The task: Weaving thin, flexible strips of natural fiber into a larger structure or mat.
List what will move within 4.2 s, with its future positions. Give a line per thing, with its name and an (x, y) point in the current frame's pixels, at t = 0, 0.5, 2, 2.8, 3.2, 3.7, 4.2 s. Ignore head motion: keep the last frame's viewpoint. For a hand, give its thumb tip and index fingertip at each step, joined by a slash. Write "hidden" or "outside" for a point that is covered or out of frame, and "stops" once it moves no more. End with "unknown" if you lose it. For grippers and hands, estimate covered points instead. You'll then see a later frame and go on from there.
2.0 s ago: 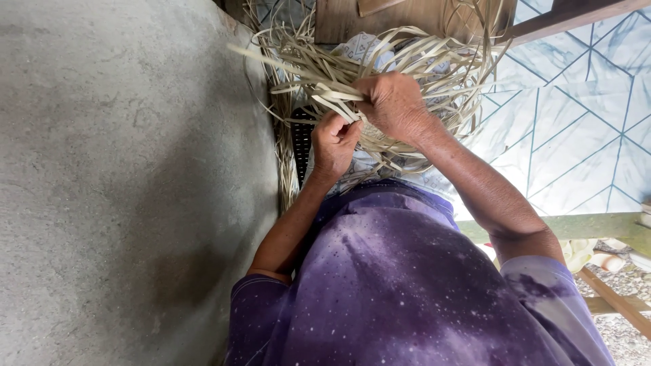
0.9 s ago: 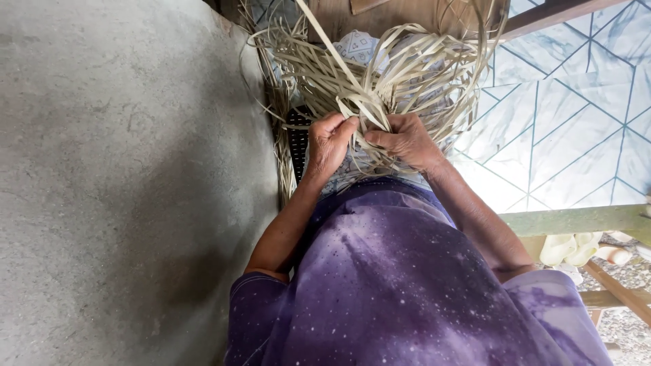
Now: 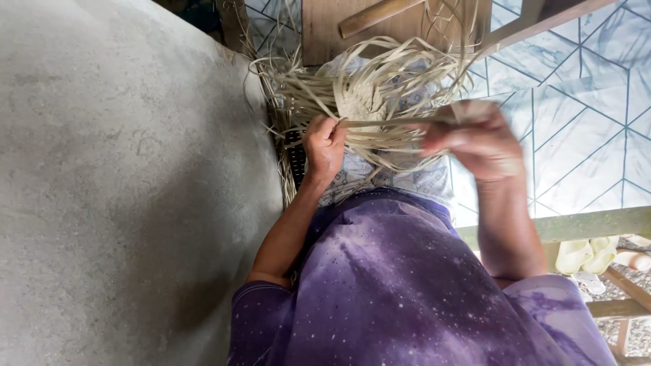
left hand: (341, 122)/(339, 127) (351, 121)/(328, 112) (349, 119)/(335, 124) (347, 118)/(340, 125) (328, 141)/(327, 151) (332, 129)/(327, 132) (335, 134)/(333, 131)
right hand: (442, 137)/(443, 136) (380, 184)/(376, 157) (343, 123)/(334, 114) (301, 187)/(292, 173) (344, 146)/(351, 141) (346, 147)/(351, 143) (331, 130)/(332, 130)

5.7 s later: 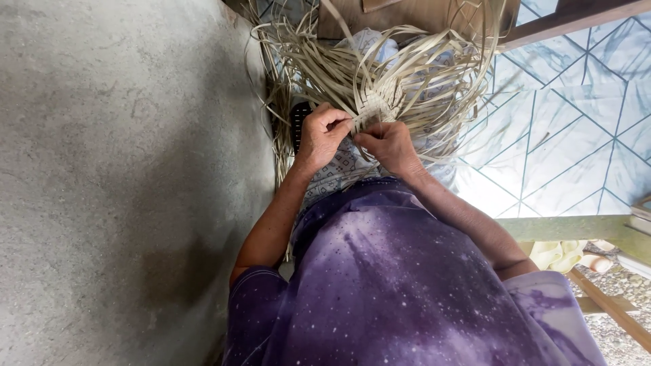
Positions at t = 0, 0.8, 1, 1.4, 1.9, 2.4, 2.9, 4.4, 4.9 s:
left hand: (352, 122)/(351, 117) (354, 123)/(352, 116) (354, 122)/(349, 116) (357, 120)/(353, 117) (357, 122)/(351, 120) (361, 119)/(358, 118) (360, 122)/(360, 119) (366, 113)/(363, 105) (359, 111)/(356, 112)
right hand: (355, 140)/(357, 143) (364, 132)/(356, 136) (359, 112)/(347, 113) (350, 112)/(333, 104) (339, 110)/(342, 113) (353, 150)/(357, 150) (364, 142)/(376, 143) (367, 108)/(351, 96) (355, 96)/(376, 109)

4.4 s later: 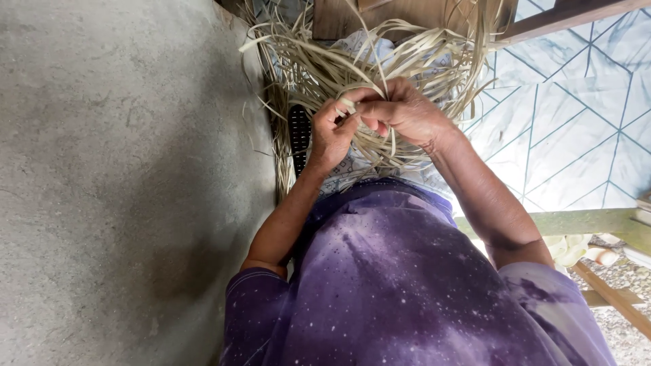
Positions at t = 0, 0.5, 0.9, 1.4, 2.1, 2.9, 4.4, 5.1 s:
partly woven straw piece with loose fiber strips: (374, 118) (373, 116) (374, 115) (374, 117) (379, 114) (383, 108) (380, 111) (387, 111)
left hand: (362, 112)/(359, 105) (355, 110)/(352, 111) (361, 114)/(358, 107) (361, 119)/(359, 116) (371, 114)/(365, 122) (369, 116)/(362, 124) (367, 120)/(360, 111) (365, 119)/(358, 113)
right hand: (362, 109)/(345, 97) (350, 95)/(373, 108) (352, 98)/(361, 106) (355, 98)/(363, 105) (384, 131)/(409, 111) (435, 145)/(442, 141) (372, 151)/(383, 156) (359, 124)/(360, 113)

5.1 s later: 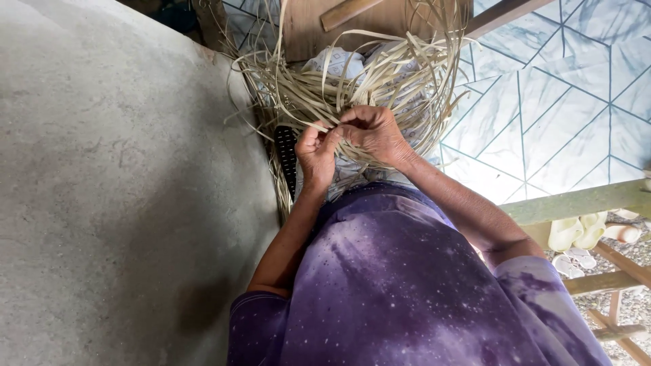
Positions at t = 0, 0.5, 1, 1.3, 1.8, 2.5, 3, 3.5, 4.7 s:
partly woven straw piece with loose fiber strips: (361, 118) (358, 120) (354, 116) (353, 123) (351, 123) (347, 128) (348, 129) (350, 127) (356, 119)
left hand: (343, 129)/(335, 124) (348, 124)/(338, 127) (319, 129)/(328, 137) (328, 159)/(322, 159) (330, 143)/(325, 138) (328, 141)/(330, 139) (327, 138)/(328, 139) (335, 134)/(331, 130) (337, 136)/(335, 129)
right hand: (336, 133)/(335, 123) (283, 218)/(279, 217) (337, 151)/(356, 135) (343, 157)/(360, 154) (342, 156)/(355, 154) (309, 132)/(305, 133) (317, 132)/(312, 132) (315, 122)/(310, 120) (346, 151)/(348, 152)

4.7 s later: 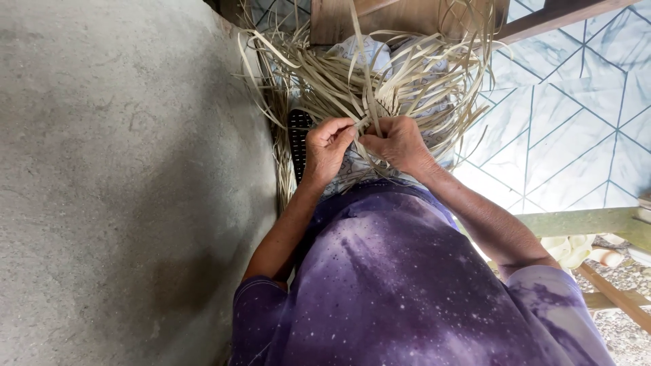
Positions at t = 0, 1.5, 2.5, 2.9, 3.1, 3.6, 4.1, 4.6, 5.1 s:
partly woven straw piece with loose fiber strips: (378, 112) (373, 121) (379, 125) (378, 127) (376, 127) (378, 124) (377, 124) (379, 117) (376, 115)
left hand: (357, 127)/(356, 119) (353, 126)/(352, 126) (364, 131)/(364, 125) (361, 129)/(362, 121) (361, 130)/(361, 124) (370, 121)/(367, 116) (364, 120)/(363, 117) (366, 120)/(359, 128) (359, 117)/(357, 111)
right hand: (363, 143)/(365, 144) (352, 108)/(350, 116) (367, 147)/(374, 150) (373, 140)/(366, 136) (373, 122)/(367, 122) (373, 116)/(361, 103) (368, 112)/(366, 109) (398, 131)/(457, 69) (377, 155)/(381, 158)

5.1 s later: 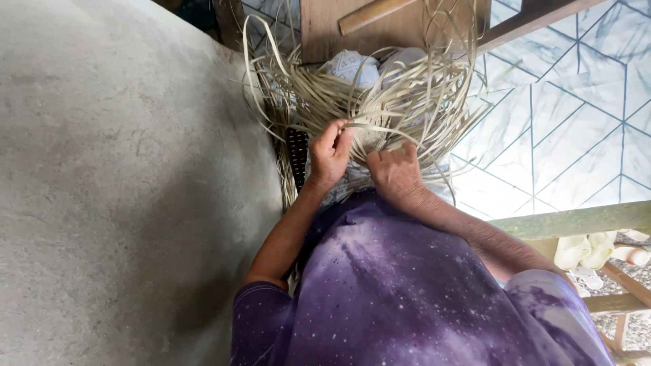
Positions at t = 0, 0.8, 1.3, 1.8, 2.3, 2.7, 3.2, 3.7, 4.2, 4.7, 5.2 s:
partly woven straw piece with loose fiber strips: (368, 124) (369, 128) (372, 111) (375, 106) (373, 107) (372, 110) (372, 111) (367, 112) (365, 121) stops
left hand: (351, 127)/(349, 121) (358, 128)/(353, 132) (367, 121)/(359, 108) (364, 120)/(351, 114) (358, 115)/(352, 124) (355, 116)/(354, 117) (351, 128)/(341, 123) (346, 134)/(343, 131) (345, 130)/(347, 128) (344, 126)/(347, 128) (350, 121)/(349, 119)
right hand: (373, 163)/(376, 165) (358, 157)/(371, 162) (366, 147)/(376, 150) (356, 123)/(352, 112) (336, 148)/(332, 141) (360, 135)/(373, 131) (359, 142)/(375, 149) (359, 143)/(373, 147) (330, 122)/(325, 118) (343, 121)/(336, 117) (345, 115)/(339, 111)

